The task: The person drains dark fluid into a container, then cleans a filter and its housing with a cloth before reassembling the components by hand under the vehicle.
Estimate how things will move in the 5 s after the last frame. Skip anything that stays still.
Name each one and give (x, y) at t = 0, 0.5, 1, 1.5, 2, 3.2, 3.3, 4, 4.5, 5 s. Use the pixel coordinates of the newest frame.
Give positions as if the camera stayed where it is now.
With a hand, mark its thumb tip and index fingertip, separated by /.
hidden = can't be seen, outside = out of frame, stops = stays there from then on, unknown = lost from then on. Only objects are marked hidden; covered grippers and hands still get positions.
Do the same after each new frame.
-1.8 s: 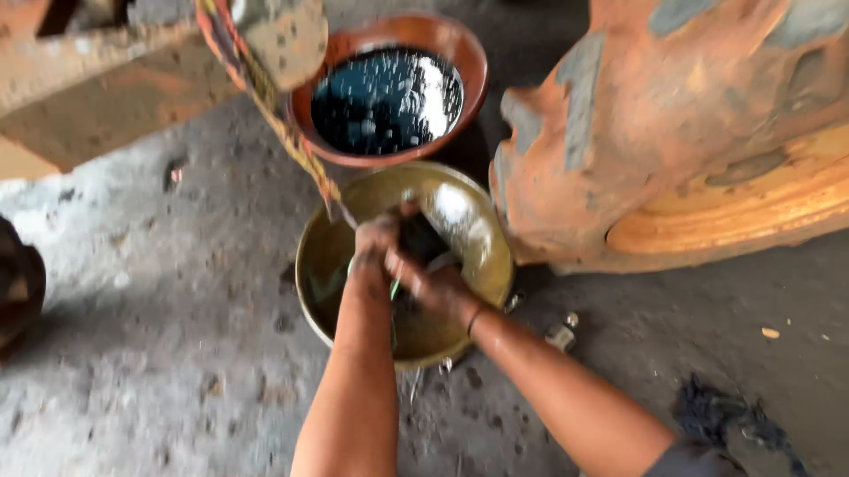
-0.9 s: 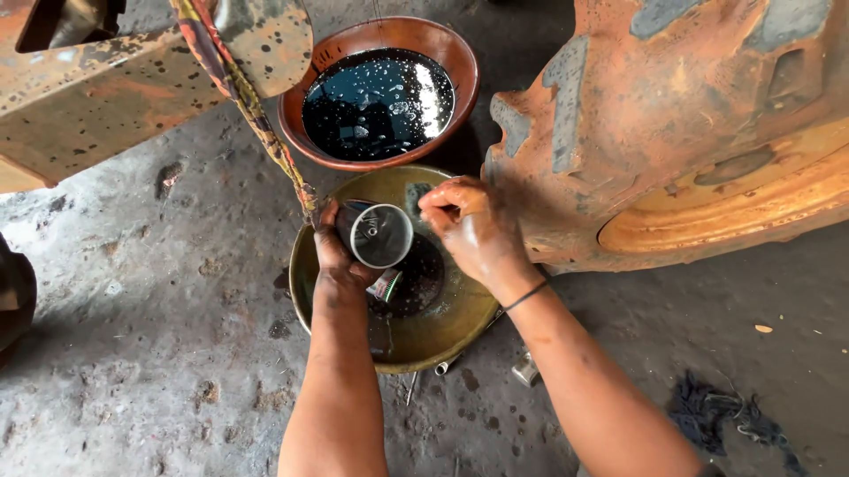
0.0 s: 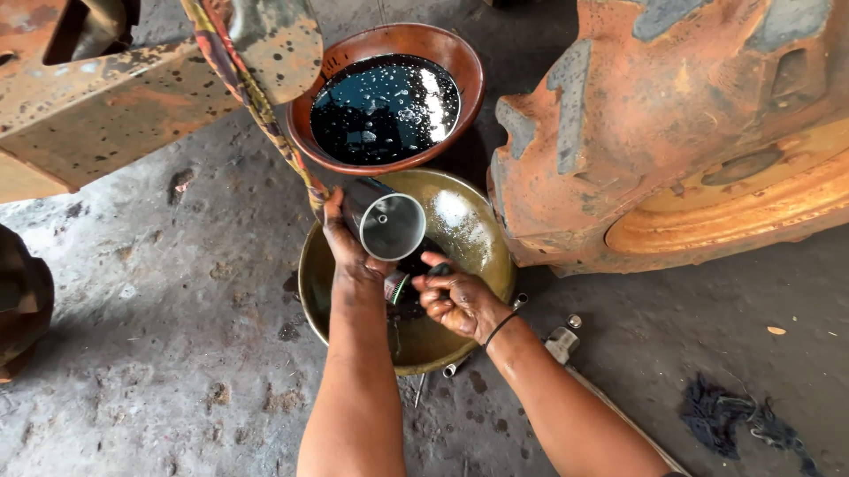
black cylindrical filter housing: (387, 224) (394, 221) (449, 190) (451, 202) (454, 215) (391, 210) (406, 194) (397, 167) (435, 183) (378, 182)
small dark grey cloth: (439, 274) (458, 233) (470, 246) hidden hidden (424, 212) (438, 199) (430, 164) (439, 243) (446, 300)
left hand: (335, 187)/(364, 179) (346, 175)/(374, 167) (420, 134)/(422, 147) unknown
right hand: (429, 274)/(424, 259) (465, 208)/(462, 228) (470, 227)/(449, 245) (414, 215)/(410, 223) (494, 212)/(498, 227) (437, 221)/(441, 187) (437, 203)/(452, 179) (450, 196)/(445, 151) (423, 210)/(415, 212) (449, 323)/(478, 311)

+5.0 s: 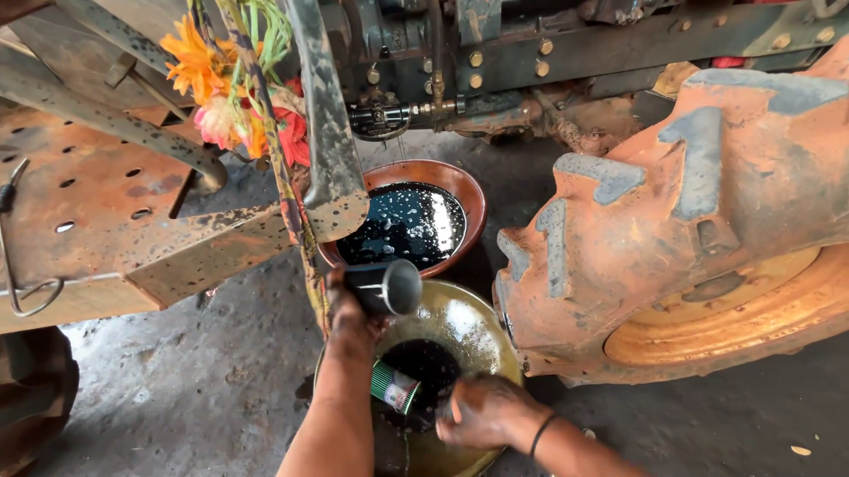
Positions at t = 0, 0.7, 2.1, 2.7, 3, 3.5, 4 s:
black cylindrical filter housing: (383, 288) (403, 226) (411, 186) (407, 195) (398, 204) (387, 195) (386, 186)
left hand: (342, 263)/(374, 272) (382, 235)/(407, 225) (385, 211)/(424, 191) (380, 221)/(419, 200) (371, 231)/(410, 207) (359, 219)/(403, 198) (359, 211)/(399, 186)
right hand: (446, 429)/(474, 415) (454, 126)/(447, 104) (461, 107)/(463, 130) (451, 104)/(446, 122) (450, 96)/(453, 129) (449, 94)/(453, 117) (449, 100)/(450, 118)

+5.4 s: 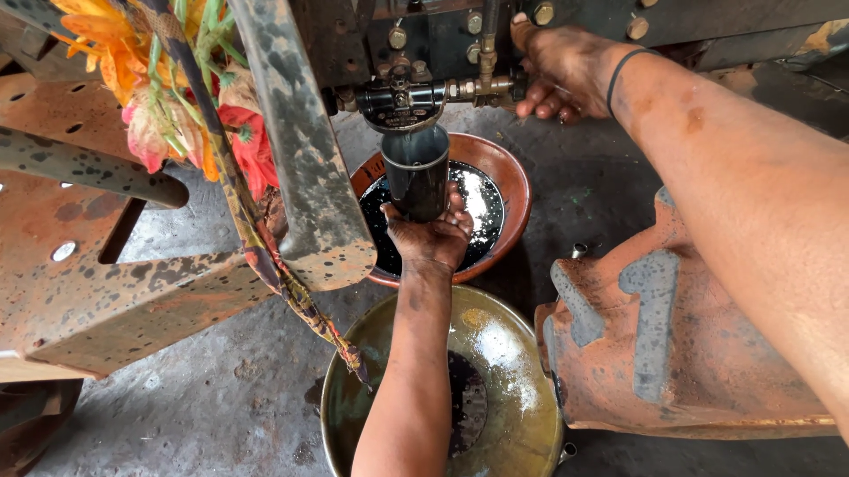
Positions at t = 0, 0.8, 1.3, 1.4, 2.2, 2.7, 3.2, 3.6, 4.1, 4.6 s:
black cylindrical filter housing: (417, 171) (415, 167) (420, 168) (422, 170) (422, 167) (424, 169) (458, 302) (455, 385) (453, 455) (458, 415)
black primer pump knob: (519, 85) (520, 79) (520, 80) (516, 83) (522, 79) (527, 85) (535, 97) (535, 97) hidden hidden
left hand: (382, 205)/(437, 176) (382, 201)/(439, 170) (380, 195)/(440, 172) (382, 196)/(441, 172) (381, 196)/(441, 172) (385, 199)/(446, 170) (418, 276)/(473, 299) (433, 346)/(456, 401) (435, 374)/(423, 399) (447, 387)/(435, 378)
right hand: (517, 29)/(517, 79) (509, 25)/(508, 72) (519, 46)/(523, 77) (522, 41)/(525, 71) (519, 46)/(511, 75) (509, 56)/(506, 78) (479, 276)/(508, 187) (435, 438)/(463, 363) (433, 473)/(476, 409) (501, 394)/(479, 384)

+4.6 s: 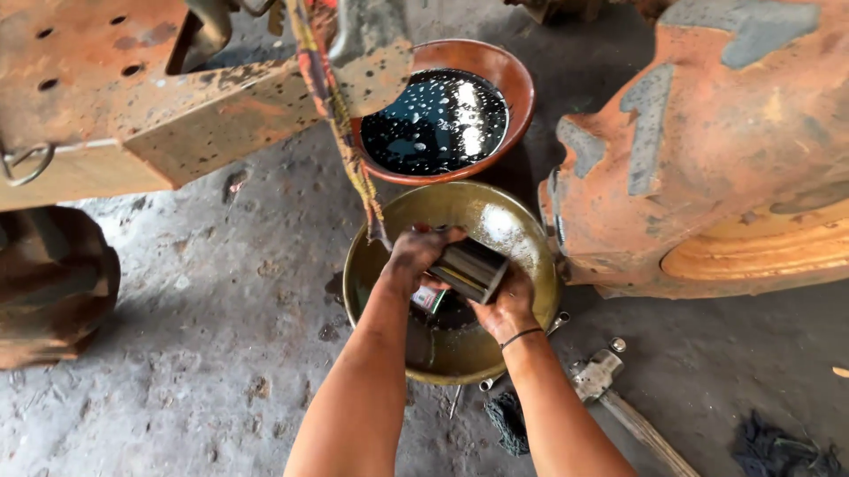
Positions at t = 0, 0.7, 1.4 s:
black cylindrical filter housing: (468, 268) (420, 267) (466, 278)
left hand: (459, 232)/(448, 236) (415, 233)/(418, 246) (467, 241)/(450, 233)
right hand: (505, 254)/(485, 247) (443, 242)/(435, 247) (458, 295)/(455, 269)

